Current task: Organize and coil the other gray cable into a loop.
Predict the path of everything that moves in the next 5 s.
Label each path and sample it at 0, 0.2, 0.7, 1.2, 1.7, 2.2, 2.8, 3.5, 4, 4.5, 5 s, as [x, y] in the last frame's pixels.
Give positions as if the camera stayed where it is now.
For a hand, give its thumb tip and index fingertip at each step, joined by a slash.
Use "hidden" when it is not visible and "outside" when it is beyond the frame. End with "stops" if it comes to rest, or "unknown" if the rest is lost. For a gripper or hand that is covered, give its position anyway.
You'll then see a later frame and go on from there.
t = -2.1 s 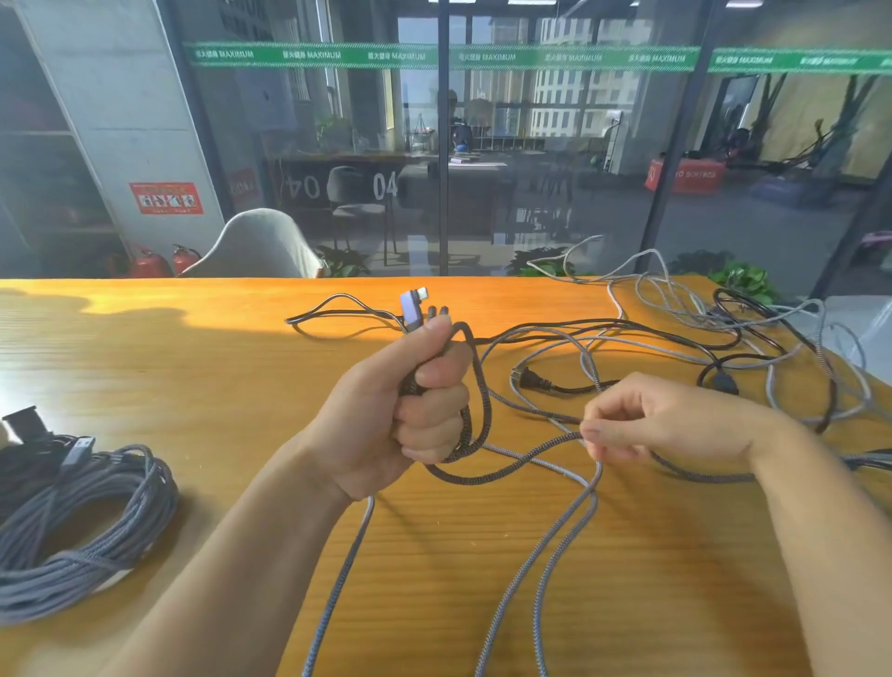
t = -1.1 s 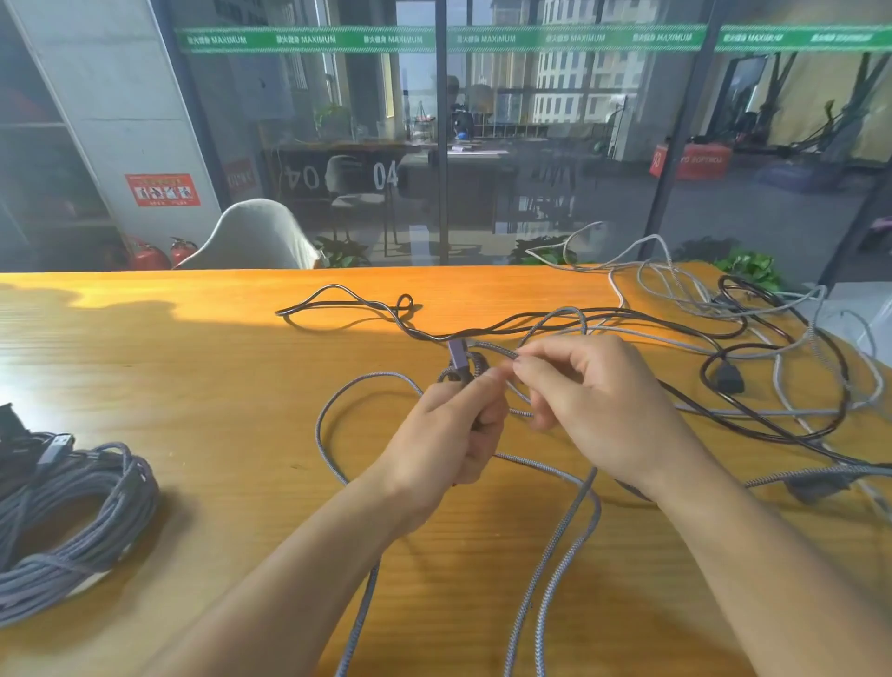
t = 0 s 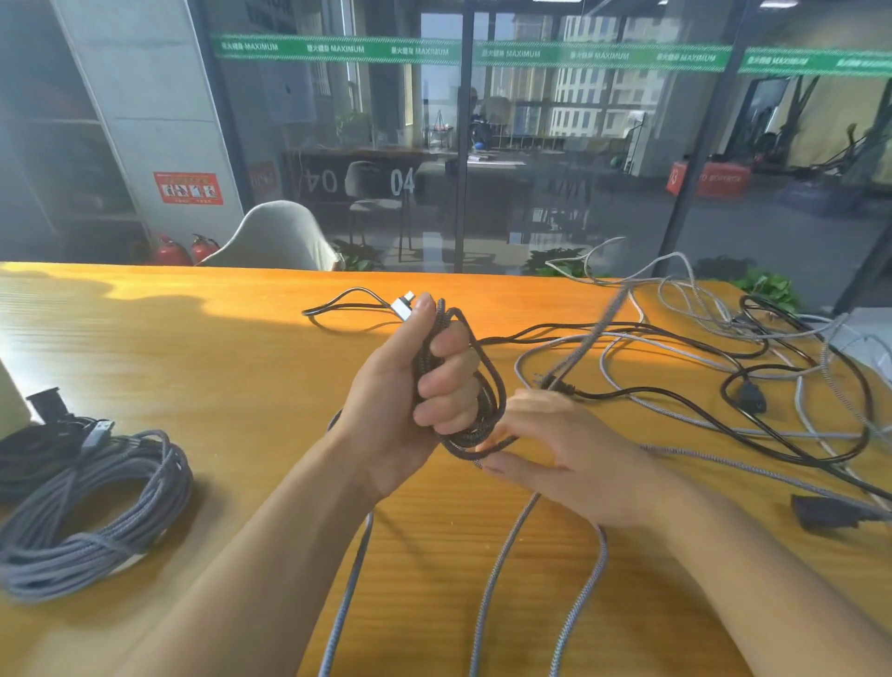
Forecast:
gray braided cable: [477, 412] [484, 406] [515, 384] [494, 367] [506, 381] [469, 375] [422, 344] [423, 344] [403, 365] [407, 370] [407, 382]
left hand: [434, 298]/[438, 355] [448, 303]/[440, 368] [540, 386]/[502, 444] [511, 371]/[476, 419] [536, 388]/[496, 446] [483, 331]/[475, 392] [430, 335]/[423, 363] [429, 341]/[431, 373] [405, 323]/[421, 340] [403, 318]/[419, 346] [395, 299]/[400, 342]
right hand: [481, 459]/[484, 459] [520, 423]/[519, 416] [544, 394]/[608, 404] [558, 361]/[552, 404] [562, 347]/[543, 377] [536, 368]/[508, 362] [601, 317]/[541, 329] [595, 347]/[603, 290] [557, 406]/[546, 387] [535, 425]/[519, 389] [504, 443]/[485, 387]

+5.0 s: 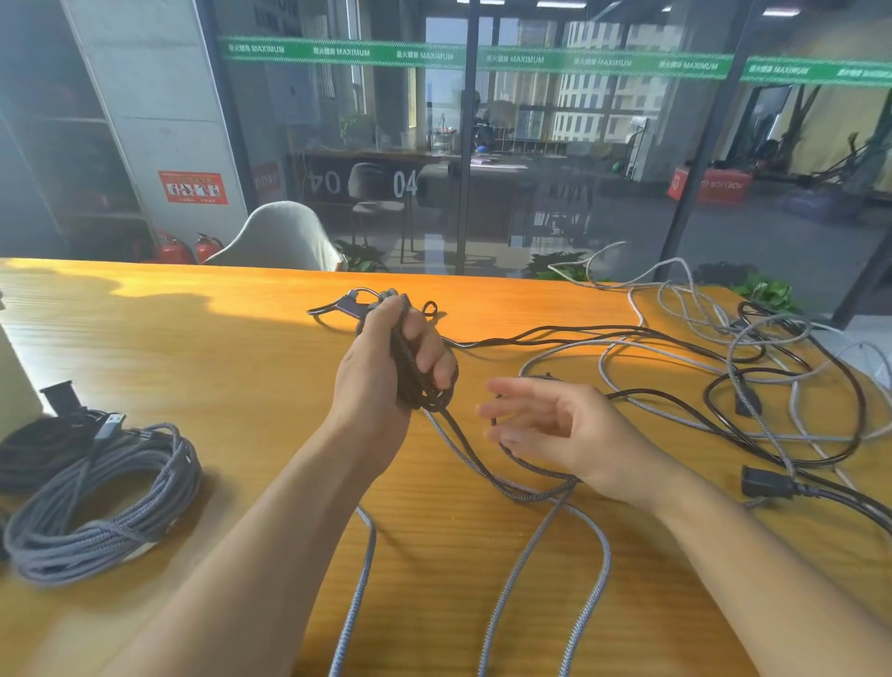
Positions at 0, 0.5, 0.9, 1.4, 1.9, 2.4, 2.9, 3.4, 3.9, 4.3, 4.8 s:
gray braided cable: [413, 380] [460, 383] [465, 389] [471, 401] [535, 403] [534, 433] [499, 403] [530, 425] [531, 388] [461, 348] [415, 328]
left hand: [402, 299]/[406, 341] [421, 297]/[412, 351] [432, 305]/[414, 357] [448, 316]/[430, 373] [556, 412]/[517, 458] [533, 379]/[512, 428] [462, 318]/[455, 373] [524, 367]/[501, 419] [544, 400]/[504, 450] [477, 351]/[458, 407] [422, 332]/[406, 373]
right hand: [505, 440]/[487, 386] [479, 481]/[472, 479] [517, 436]/[529, 436] [553, 428]/[550, 434] [546, 373]/[547, 376] [543, 387]/[531, 393] [541, 446]/[530, 445] [544, 393]/[553, 407] [545, 357]/[575, 364] [525, 385]/[509, 322] [528, 400]/[504, 415]

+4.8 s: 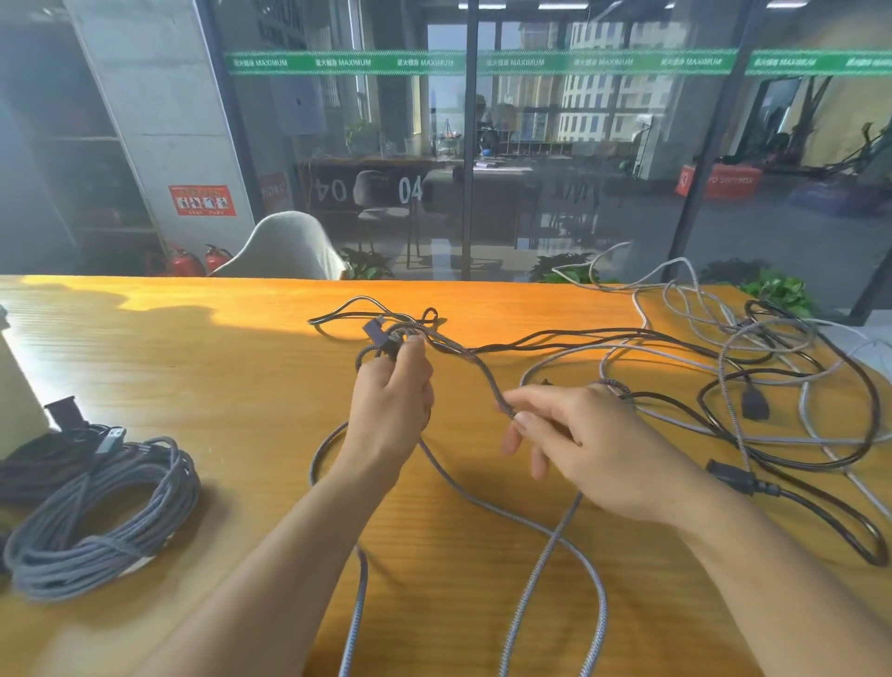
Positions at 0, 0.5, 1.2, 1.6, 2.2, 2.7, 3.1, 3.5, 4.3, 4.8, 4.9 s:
gray braided cable: [407, 338] [445, 398] [463, 402] [397, 334] [443, 388] [421, 385] [358, 362] [391, 359] [417, 365] [437, 375] [478, 402]
left hand: [416, 341]/[398, 384] [469, 334]/[425, 394] [452, 325]/[421, 378] [436, 323]/[403, 377] [436, 332]/[396, 375] [416, 327]/[375, 368] [332, 294]/[298, 339] [363, 290]/[334, 341] [381, 289]/[352, 346] [391, 288]/[367, 355] [453, 315]/[423, 385]
right hand: [522, 409]/[498, 425] [451, 478]/[447, 509] [458, 471]/[445, 490] [525, 434]/[483, 413] [519, 485]/[522, 480] [547, 455]/[533, 475] [586, 424]/[582, 427] [564, 402]/[524, 399] [571, 545]/[570, 541] [542, 477]/[580, 491] [533, 451]/[571, 471]

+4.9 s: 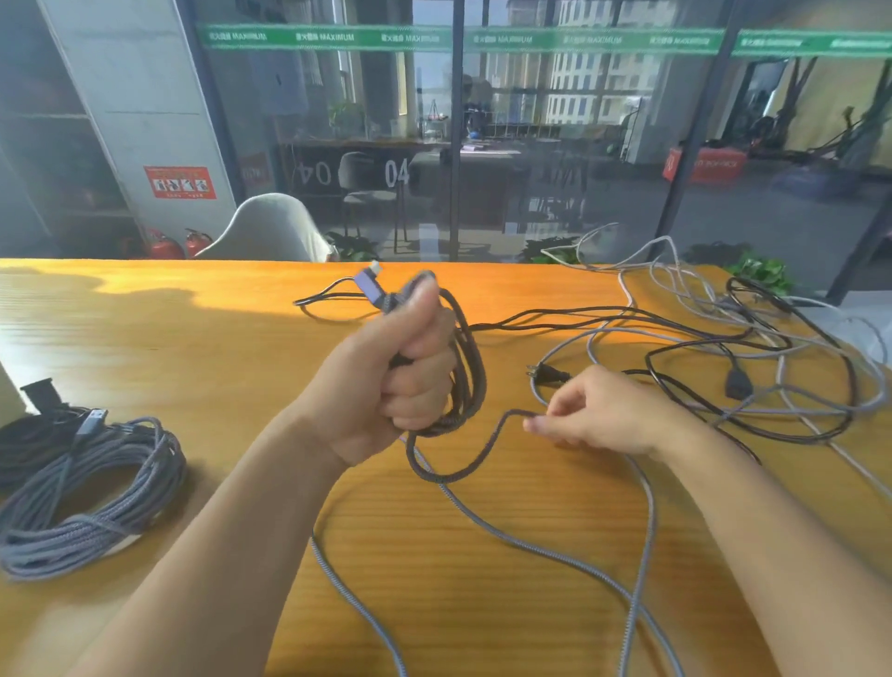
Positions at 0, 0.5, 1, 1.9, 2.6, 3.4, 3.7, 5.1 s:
gray braided cable: [463, 374] [520, 396] [499, 374] [444, 364] [465, 388] [490, 370] [427, 340] [389, 346]
left hand: [435, 285]/[407, 355] [564, 403]/[493, 423] [540, 371]/[484, 414] [404, 280]/[402, 336] [446, 304]/[423, 362] [496, 319]/[498, 393] [454, 309]/[437, 368] [322, 246]/[330, 324]
right hand: [518, 424]/[555, 442] [546, 362]/[575, 363] [535, 354]/[531, 362] [455, 433]/[477, 478] [554, 362]/[579, 382] [530, 336]/[513, 333] [478, 368]/[453, 352] [556, 432]/[556, 431]

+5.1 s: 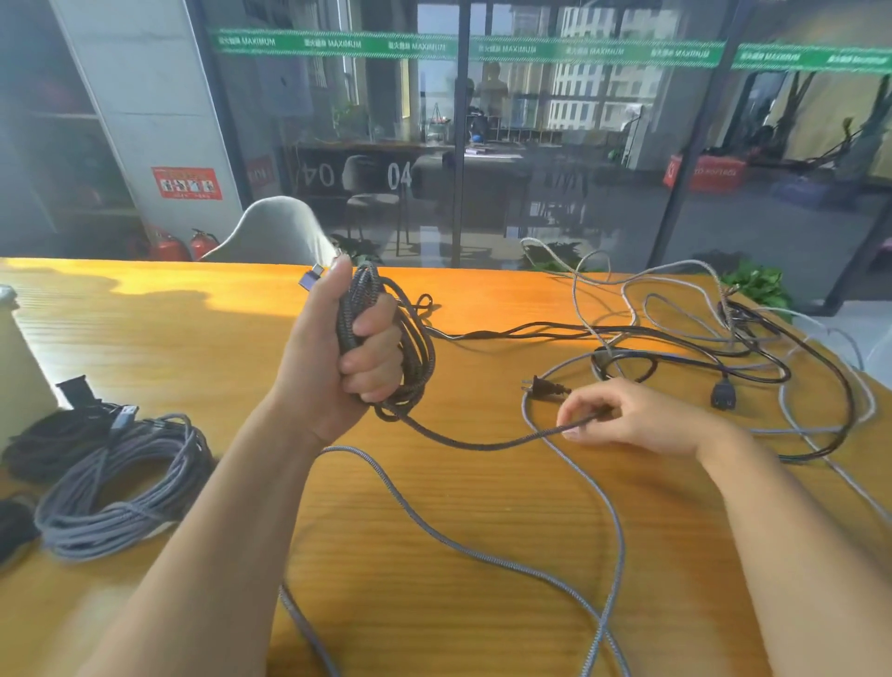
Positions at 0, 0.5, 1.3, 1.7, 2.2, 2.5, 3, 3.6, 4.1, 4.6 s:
gray braided cable: [407, 352] [497, 421] [452, 377] [428, 379] [461, 381] [484, 405] [499, 383] [473, 379] [428, 379] [454, 381]
left hand: [350, 260]/[358, 332] [519, 366]/[494, 426] [466, 335]/[444, 397] [420, 310]/[440, 348] [444, 296]/[433, 358] [517, 363]/[491, 414] [527, 377]/[509, 422] [486, 327]/[478, 414] [419, 305]/[434, 355] [442, 308]/[446, 369]
right hand: [559, 435]/[559, 434] [555, 379]/[593, 396] [479, 414]/[470, 414] [462, 429]/[442, 450] [540, 400]/[567, 416] [543, 374]/[577, 392] [550, 331]/[539, 350] [499, 373]/[476, 338] [457, 451]/[432, 468] [516, 405]/[526, 422]

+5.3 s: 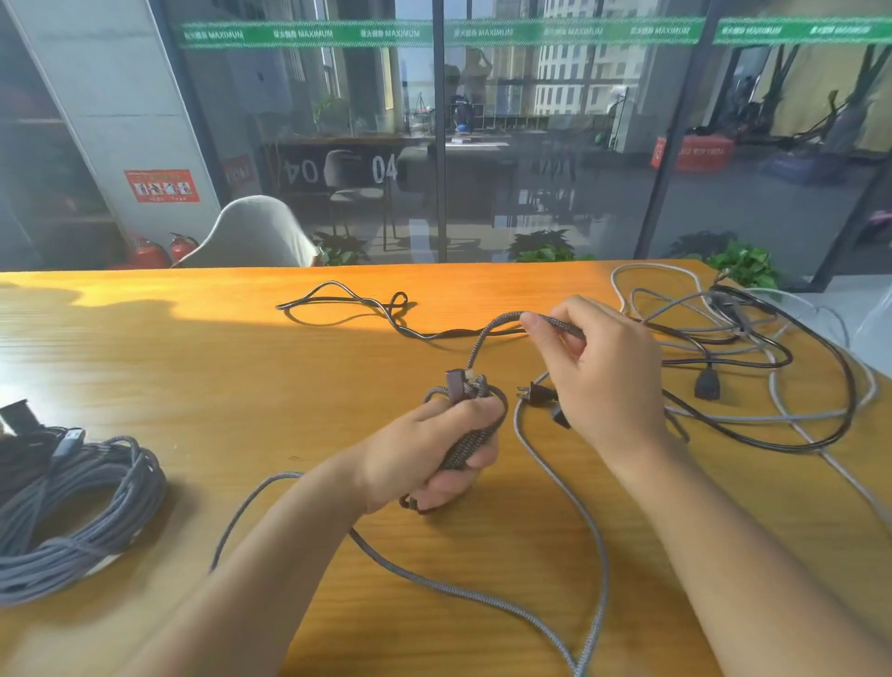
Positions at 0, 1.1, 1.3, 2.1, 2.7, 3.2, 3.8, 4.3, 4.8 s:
gray braided cable: [471, 426] [381, 376] [411, 383] [491, 400] [377, 358] [446, 373] [393, 378] [402, 381] [395, 385]
black power cord: [676, 349] [676, 349] [676, 349] [676, 349] [676, 349] [676, 349] [676, 349] [647, 397] [668, 395]
left hand: [496, 405]/[474, 461] [321, 281]/[373, 343] [352, 286]/[386, 366] [531, 414]/[475, 463] [406, 317]/[393, 387] [478, 358]/[467, 418] [385, 302]/[401, 372] [356, 290]/[372, 356] [381, 302]/[377, 375]
right hand: [532, 311]/[557, 348] [417, 473]/[416, 507] [418, 477]/[445, 505] [498, 353]/[541, 378] [467, 389]/[463, 436] [491, 354]/[485, 404] [421, 441]/[414, 468] [460, 428]/[509, 454] [540, 375]/[544, 393]

